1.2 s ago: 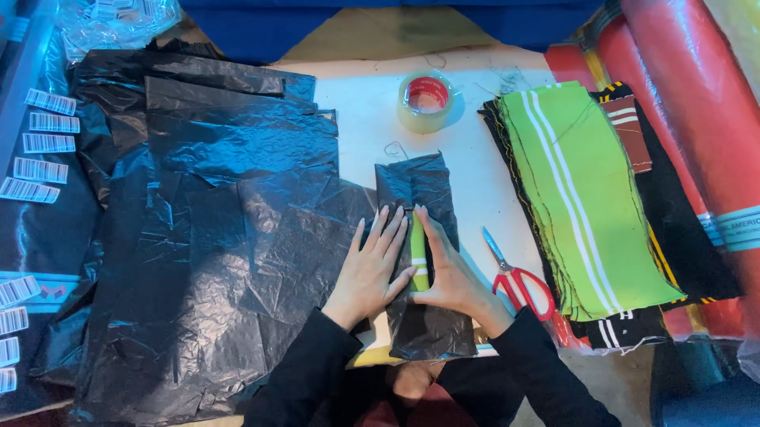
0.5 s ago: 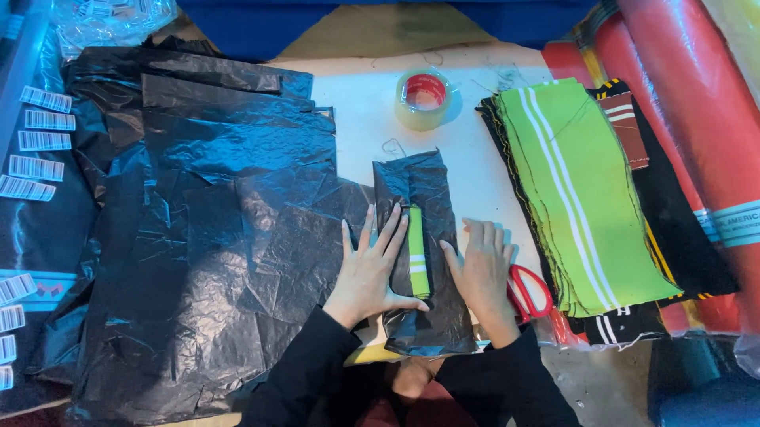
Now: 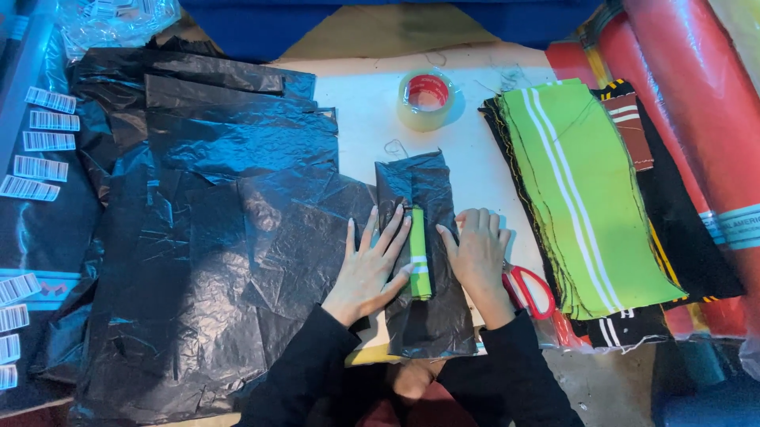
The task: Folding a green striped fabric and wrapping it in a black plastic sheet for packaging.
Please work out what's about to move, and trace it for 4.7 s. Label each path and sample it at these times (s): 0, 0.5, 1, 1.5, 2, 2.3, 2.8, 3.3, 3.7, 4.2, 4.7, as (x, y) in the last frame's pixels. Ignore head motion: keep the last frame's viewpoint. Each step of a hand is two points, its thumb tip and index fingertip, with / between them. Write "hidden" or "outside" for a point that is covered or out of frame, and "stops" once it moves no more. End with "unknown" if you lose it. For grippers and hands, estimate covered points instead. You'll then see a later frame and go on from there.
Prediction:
folded green fabric with white stripes: (419, 254) (419, 254) (420, 253) (419, 254) (416, 245) (417, 259) (414, 250) (415, 253) (416, 261) (414, 258) (409, 238)
small black plastic sheet: (429, 254) (428, 254) (429, 253) (428, 254) (423, 252) (422, 254) (422, 251) (420, 254) (419, 258) (418, 255) (414, 237)
left hand: (413, 268)/(411, 218) (409, 265)/(411, 219) (408, 265)/(411, 218) (408, 266)/(411, 218) (411, 270)/(410, 217) (412, 270)/(406, 217) (395, 260)/(397, 215) (399, 258)/(399, 216) (404, 268)/(401, 227) (418, 284)/(397, 235) (419, 270)/(393, 212)
right hand: (438, 226)/(456, 222) (441, 223)/(458, 218) (442, 222)/(453, 196) (436, 250)/(468, 216) (428, 252)/(429, 230) (417, 246)/(407, 223) (434, 236)/(452, 203) (409, 251)/(410, 218) (414, 247)/(409, 226) (417, 266)/(415, 248) (416, 245)/(408, 226)

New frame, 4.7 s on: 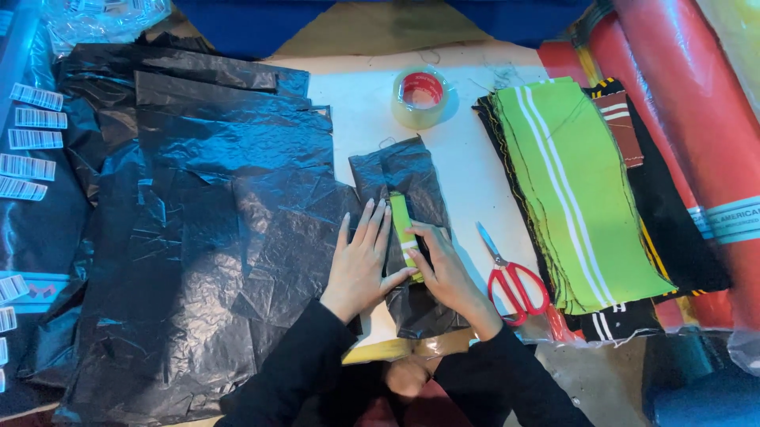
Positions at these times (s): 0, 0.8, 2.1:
folded green fabric with white stripes: (406, 238) (403, 216) (403, 217)
small black plastic sheet: (411, 237) (411, 218) (412, 219)
left hand: (415, 269)/(389, 213) (413, 245)/(382, 190) (412, 246)/(382, 191)
right hand: (413, 245)/(405, 226) (403, 327)/(422, 326) (407, 337)/(405, 327)

